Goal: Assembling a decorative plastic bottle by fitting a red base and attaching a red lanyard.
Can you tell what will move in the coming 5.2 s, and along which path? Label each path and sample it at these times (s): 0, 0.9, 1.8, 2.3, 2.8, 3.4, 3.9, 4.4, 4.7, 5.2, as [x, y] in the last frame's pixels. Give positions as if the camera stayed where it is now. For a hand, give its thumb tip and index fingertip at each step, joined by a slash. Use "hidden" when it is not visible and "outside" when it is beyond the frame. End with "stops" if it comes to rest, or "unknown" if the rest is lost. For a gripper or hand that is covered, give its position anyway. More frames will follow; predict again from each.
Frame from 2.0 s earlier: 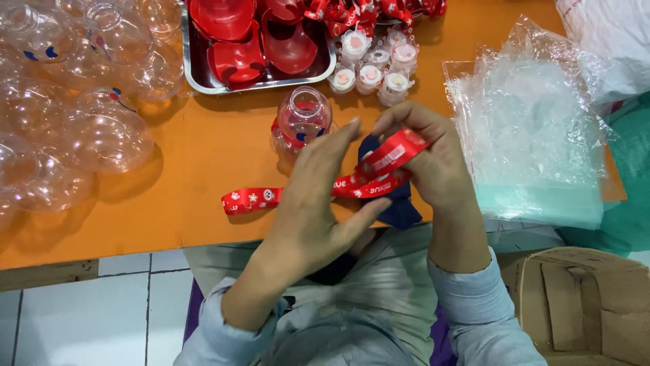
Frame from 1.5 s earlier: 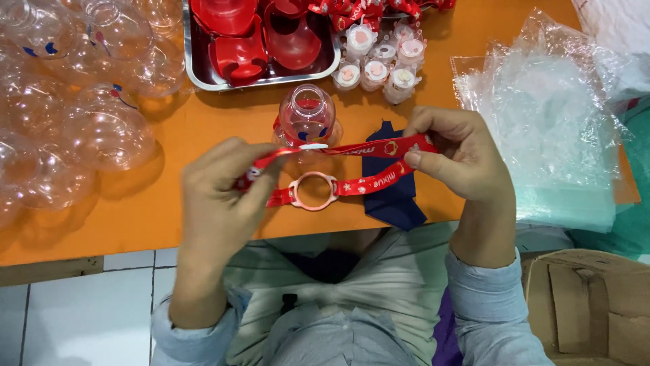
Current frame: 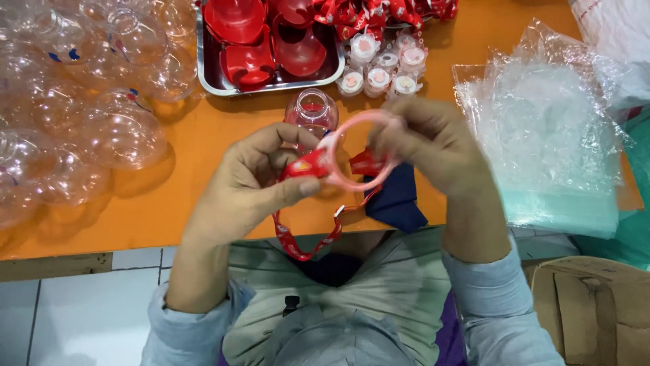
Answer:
red printed lanyard with pink ring: [330, 188] [424, 123] [419, 135] [350, 180] [328, 179] [317, 177] stops
left hand: [317, 184]/[317, 153] [233, 173]/[233, 172] [268, 203]/[263, 179] [327, 168]/[329, 181] [302, 122]/[298, 132] [284, 92]/[290, 110] [278, 101]/[284, 115] [287, 111]/[293, 125] [284, 126]/[288, 136] [279, 130]/[271, 139]
right hand: [384, 133]/[380, 145] outside [574, 18]/[535, 43] [370, 132]/[362, 146] [343, 107]/[340, 125] [333, 89]/[339, 107] [335, 93]/[340, 108] [338, 99]/[343, 116] [337, 113]/[342, 128] [339, 117]/[345, 126]

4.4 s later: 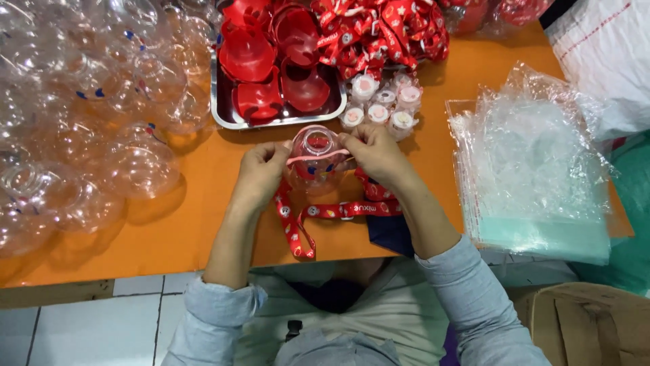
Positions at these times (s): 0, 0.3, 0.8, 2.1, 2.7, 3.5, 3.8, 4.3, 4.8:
clear plastic bottle with red base: [316, 159] [316, 159] [316, 159] [308, 158] [305, 159] [300, 159] [309, 153] [314, 153] [314, 156]
left hand: [293, 145]/[298, 158] [289, 157]/[293, 167] [285, 163]/[277, 170] [301, 190]/[281, 145] [317, 193]/[295, 138] [274, 152]/[279, 160] [292, 162]/[280, 142] [319, 189]/[291, 137] [282, 157]/[284, 161]
right hand: [340, 134]/[345, 150] [339, 147]/[343, 160] [341, 151]/[346, 158] [336, 162]/[333, 143] [311, 203]/[323, 134] [312, 197]/[323, 140] [311, 194]/[327, 138] [314, 194]/[325, 133] [306, 196]/[322, 131]

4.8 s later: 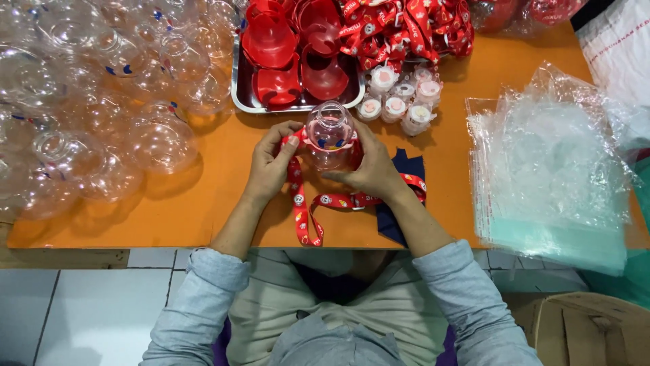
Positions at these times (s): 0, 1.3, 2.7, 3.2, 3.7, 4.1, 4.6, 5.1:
red printed lanyard with pink ring: [333, 199] [332, 194] [334, 180] stops
white crown-shaped bottle cap: [418, 118] [418, 118] [418, 118] [418, 113] [416, 113] [378, 101] [333, 112] [331, 109]
left hand: [297, 138]/[299, 143] [244, 142]/[247, 131] [282, 157]/[271, 119] [347, 156]/[313, 98] [342, 157]/[315, 106] [344, 156]/[314, 102] [340, 154]/[314, 104] [338, 154]/[312, 105]
right hand: [318, 178]/[339, 115] [415, 149]/[408, 122] [424, 150]/[442, 134] [407, 121]/[419, 108] [417, 115]/[419, 116] [378, 102]/[379, 106] [330, 118]/[316, 96] [317, 132]/[325, 62]

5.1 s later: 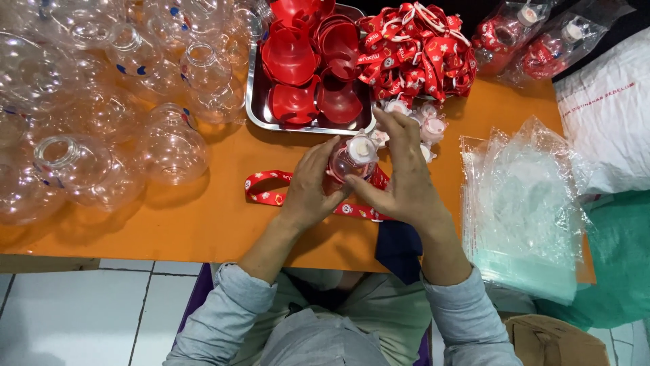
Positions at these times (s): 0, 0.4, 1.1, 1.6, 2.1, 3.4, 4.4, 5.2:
left hand: [356, 187]/[339, 139] [357, 186]/[340, 137] [355, 186]/[339, 138] [356, 186]/[339, 139] [357, 184]/[340, 138] [360, 186]/[340, 139] [363, 192]/[334, 136] [329, 221]/[324, 210]
right hand: [351, 173]/[372, 114] [352, 163]/[359, 134] [340, 171]/[372, 103] [341, 168]/[377, 98] [346, 164]/[372, 105] [343, 151]/[377, 98] [366, 172]/[414, 128] [356, 227]/[362, 212]

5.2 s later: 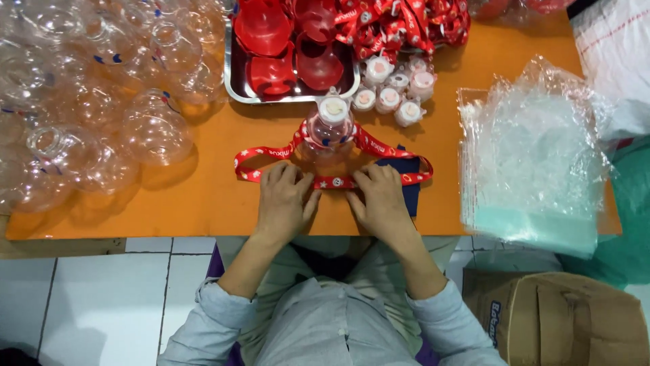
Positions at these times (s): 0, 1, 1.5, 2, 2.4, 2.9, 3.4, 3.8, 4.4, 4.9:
red printed lanyard with pink ring: [334, 181] [333, 176] [329, 122] [325, 84] [304, 134] [323, 143] [322, 147] [327, 154] [330, 158] [330, 150]
left hand: [317, 189]/[311, 179] [299, 174]/[296, 179] [297, 132]/[298, 101] [277, 83]/[282, 86] [274, 124]/[279, 114] [240, 160]/[246, 141] [221, 166]/[231, 152] [249, 188]/[253, 171] [299, 194]/[298, 175] [249, 182]/[250, 162]
right hand: [347, 193]/[353, 178] [359, 176]/[362, 170] [397, 128]/[397, 100] [378, 79]/[373, 83] [374, 115]/[369, 113] [406, 157]/[397, 132] [418, 156]/[414, 137] [399, 187]/[394, 165] [360, 200]/[366, 169] [414, 170]/[407, 152]

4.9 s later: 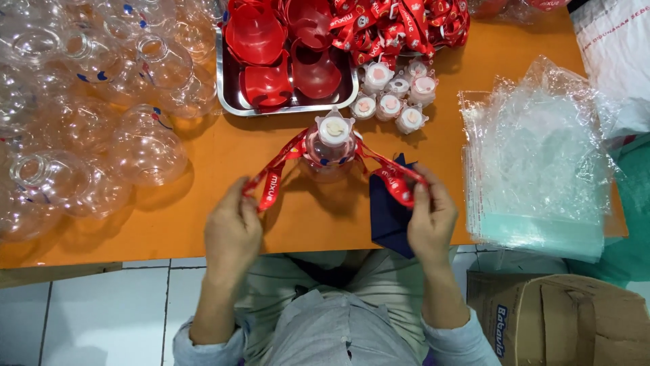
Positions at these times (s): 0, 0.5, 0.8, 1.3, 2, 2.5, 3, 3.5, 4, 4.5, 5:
red printed lanyard with pink ring: [331, 166] [324, 165] [327, 171] [326, 192] [320, 188] [317, 191] [321, 192] [320, 192] [319, 193] [321, 201] [318, 200]
left hand: [248, 203]/[248, 181] [206, 203]/[219, 178] [254, 220]/[259, 204] [325, 227]/[330, 233] [303, 227]/[298, 221] [291, 233]/[288, 232] [312, 237]/[307, 205] [289, 231]/[279, 203] [305, 239]/[298, 250] [315, 226]/[331, 223] [322, 212]/[330, 214]
right hand: [419, 185]/[412, 167] [428, 163]/[438, 145] [388, 202]/[396, 179] [352, 205]/[347, 185] [320, 213]/[343, 181] [322, 214]/[344, 182] [329, 217]/[337, 182] [326, 219]/[344, 178] [324, 220]/[325, 221] [328, 228]/[342, 188] [326, 237]/[317, 228]

